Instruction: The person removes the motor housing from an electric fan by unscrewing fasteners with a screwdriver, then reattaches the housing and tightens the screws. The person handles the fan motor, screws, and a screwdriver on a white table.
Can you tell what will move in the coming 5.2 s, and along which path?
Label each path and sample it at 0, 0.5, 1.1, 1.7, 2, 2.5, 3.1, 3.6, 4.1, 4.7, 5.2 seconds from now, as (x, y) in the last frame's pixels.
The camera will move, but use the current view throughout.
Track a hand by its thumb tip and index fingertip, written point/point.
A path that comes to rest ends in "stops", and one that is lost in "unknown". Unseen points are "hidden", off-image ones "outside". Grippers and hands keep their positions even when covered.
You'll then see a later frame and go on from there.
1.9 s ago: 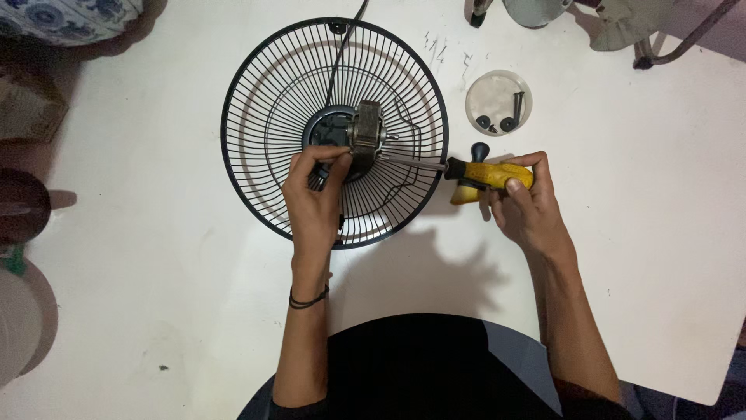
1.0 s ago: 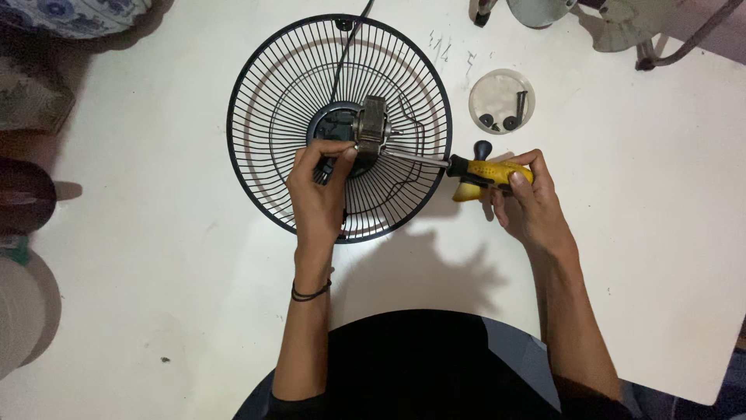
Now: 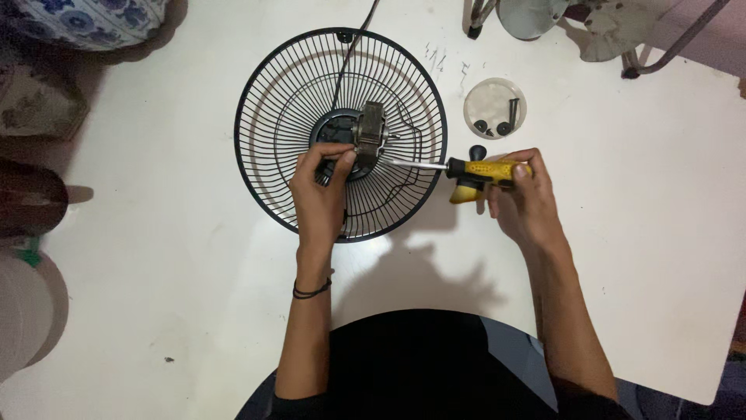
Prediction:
yellow and black screwdriver: (460, 169) (503, 170) (490, 198) (492, 199) (488, 198) stops
metal fan motor: (369, 133) (371, 132) (371, 134) (372, 134) (372, 135) (368, 132) (372, 134) (376, 138) (381, 140) (403, 121) (402, 117)
left hand: (353, 155)/(349, 149) (354, 154)/(352, 149) (354, 156)/(352, 149) (353, 154)/(349, 148) (354, 155)/(350, 149) (342, 155)/(338, 144) (316, 173)/(323, 145) (305, 177)/(321, 146) (311, 166)/(321, 148) (314, 165)/(324, 151) (338, 188)/(334, 169)
right hand: (520, 160)/(506, 163) (577, 148)/(540, 149) (508, 141)/(505, 167) (487, 145)/(508, 165) (488, 148)/(513, 156) (455, 155)/(472, 138) (400, 168)/(412, 116) (374, 181)/(394, 114) (373, 177)/(391, 120) (391, 157)/(416, 97) (401, 149)/(417, 90)

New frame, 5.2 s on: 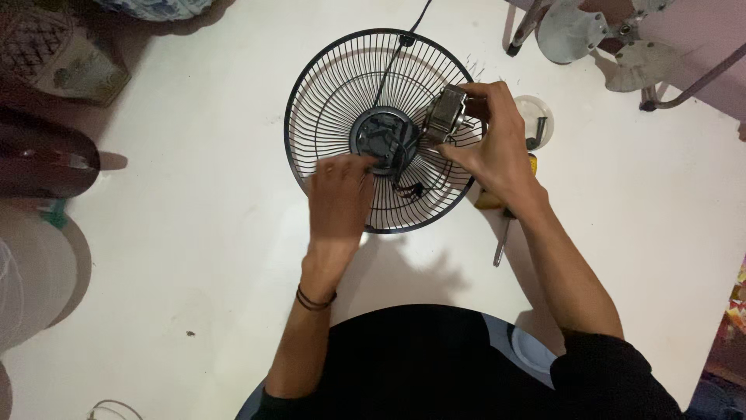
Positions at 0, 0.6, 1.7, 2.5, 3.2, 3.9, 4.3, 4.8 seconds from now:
metal fan motor: (444, 114) (445, 114) (439, 114) (427, 116) (411, 115) (397, 112) (395, 113) (382, 98)
left hand: (373, 176)/(372, 158) (392, 225)/(375, 223) (383, 238)/(395, 222) (367, 204)/(363, 170) (398, 166)/(388, 133) (402, 173)/(386, 138) (389, 134)/(373, 107) (363, 98)/(367, 86)
right hand: (439, 146)/(463, 90) (443, 142)/(464, 87) (450, 143)/(449, 86) (446, 134)/(426, 88) (441, 127)/(411, 86) (420, 116)/(392, 89) (416, 109)/(388, 86) (413, 90)/(369, 60)

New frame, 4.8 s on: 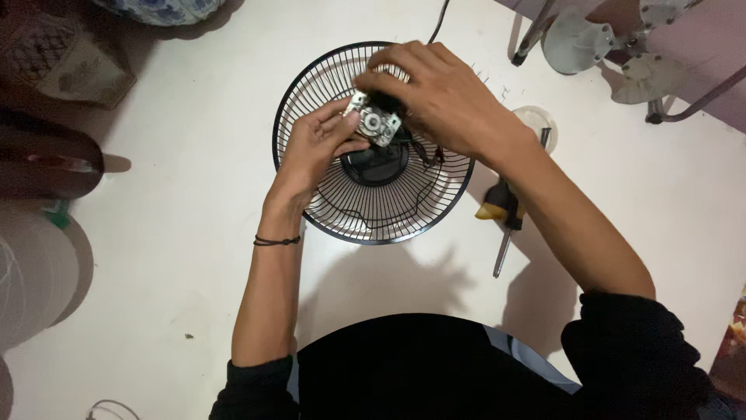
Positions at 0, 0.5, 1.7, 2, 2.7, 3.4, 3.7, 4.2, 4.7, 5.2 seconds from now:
metal fan motor: (375, 115) (359, 99) (356, 109) (358, 112) (359, 105) (354, 107) (351, 103) (361, 118) (369, 128) (370, 134)
left hand: (356, 115)/(363, 102) (343, 113)/(344, 100) (345, 124)/(341, 119) (347, 125)/(342, 120) (344, 125)/(344, 116) (331, 124)/(333, 106) (332, 122)/(334, 104) (347, 141)/(347, 129) (360, 149)/(350, 141) (362, 155)/(348, 148)
right hand: (407, 108)/(361, 79) (391, 131)/(396, 114) (396, 106)/(404, 98) (404, 107)/(404, 100) (394, 106)/(398, 103) (401, 133)/(405, 112) (395, 113)/(404, 87) (405, 102)/(393, 84) (410, 123)/(395, 103) (397, 170)/(390, 105)

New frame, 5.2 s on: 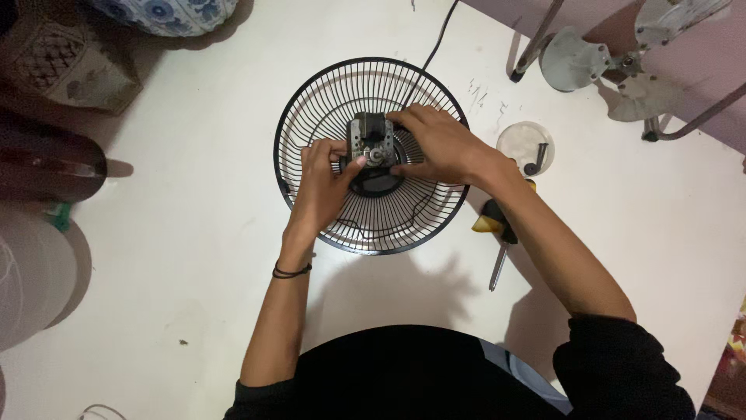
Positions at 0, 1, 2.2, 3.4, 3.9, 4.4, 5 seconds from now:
metal fan motor: (372, 141) (375, 156) (374, 160) stops
left hand: (364, 162)/(350, 154) (363, 171)/(353, 161) (366, 192)/(357, 137) (369, 199)/(361, 144) stops
right hand: (397, 177)/(392, 114) (389, 190)/(399, 138) (395, 191)/(395, 138) (398, 194)/(393, 140) stops

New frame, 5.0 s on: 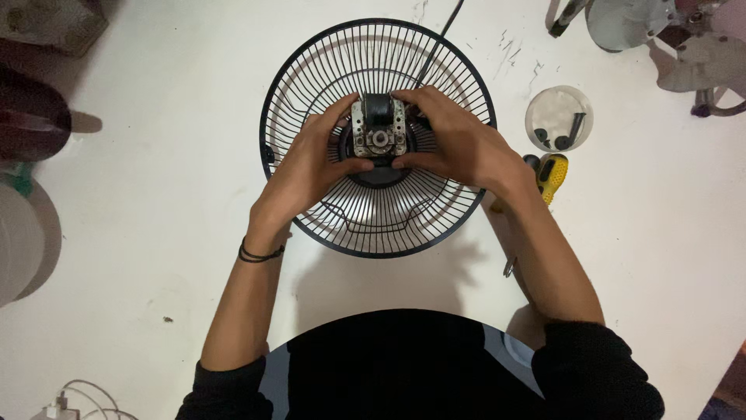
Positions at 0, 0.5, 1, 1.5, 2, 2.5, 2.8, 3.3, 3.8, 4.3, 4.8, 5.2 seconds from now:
left hand: (370, 172)/(356, 100) (370, 167)/(359, 100) (364, 167)/(355, 103) (368, 157)/(355, 85) (363, 143)/(356, 106) (369, 149)/(355, 95) (372, 154)/(360, 97) (377, 150)/(365, 94) (397, 131)/(387, 79) (504, 122)/(516, 86) (591, 145)/(595, 129) (595, 125)/(607, 102)
right hand: (401, 170)/(397, 96) (402, 168)/(401, 102) (401, 164)/(399, 98) (398, 166)/(398, 91) (404, 170)/(398, 102) (400, 170)/(396, 98) (403, 172)/(398, 97) (400, 161)/(395, 93) (422, 149)/(415, 99) (521, 127)/(529, 107) (641, 115)/(647, 100) (616, 109)/(629, 86)

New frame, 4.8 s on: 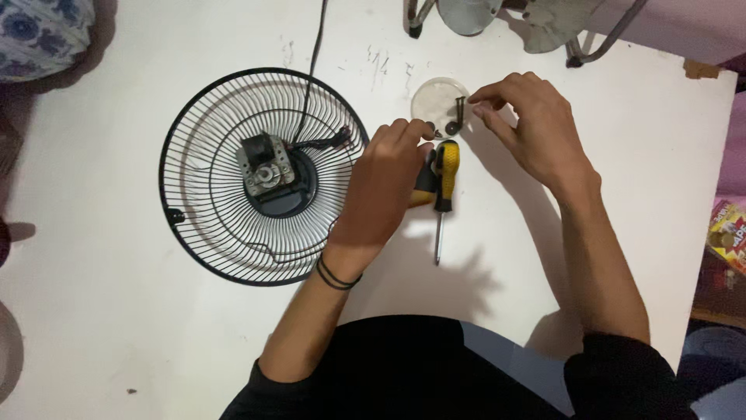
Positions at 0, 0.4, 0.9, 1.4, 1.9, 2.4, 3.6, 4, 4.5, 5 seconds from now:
long dark screw: (458, 112) (458, 112) (460, 104) (462, 96) (465, 86) (460, 103) (277, 155) (269, 161) (270, 164) hidden
left hand: (429, 151)/(427, 138) (450, 128)/(452, 106) (460, 108)/(455, 92) (458, 107)/(448, 102) (471, 97)/(471, 91) (467, 104)/(464, 92) (266, 208)/(246, 154) (272, 209)/(249, 153) (271, 207)/(250, 153) (268, 183)/(252, 154)
right hand: (476, 112)/(477, 98) (470, 108)/(473, 86) (470, 96)/(475, 83) (471, 95)/(476, 84) (476, 86)/(482, 73) (465, 102)/(467, 87) (268, 158)/(269, 144) (260, 166)/(256, 154) (261, 175)/(254, 159) (316, 153)/(324, 135)

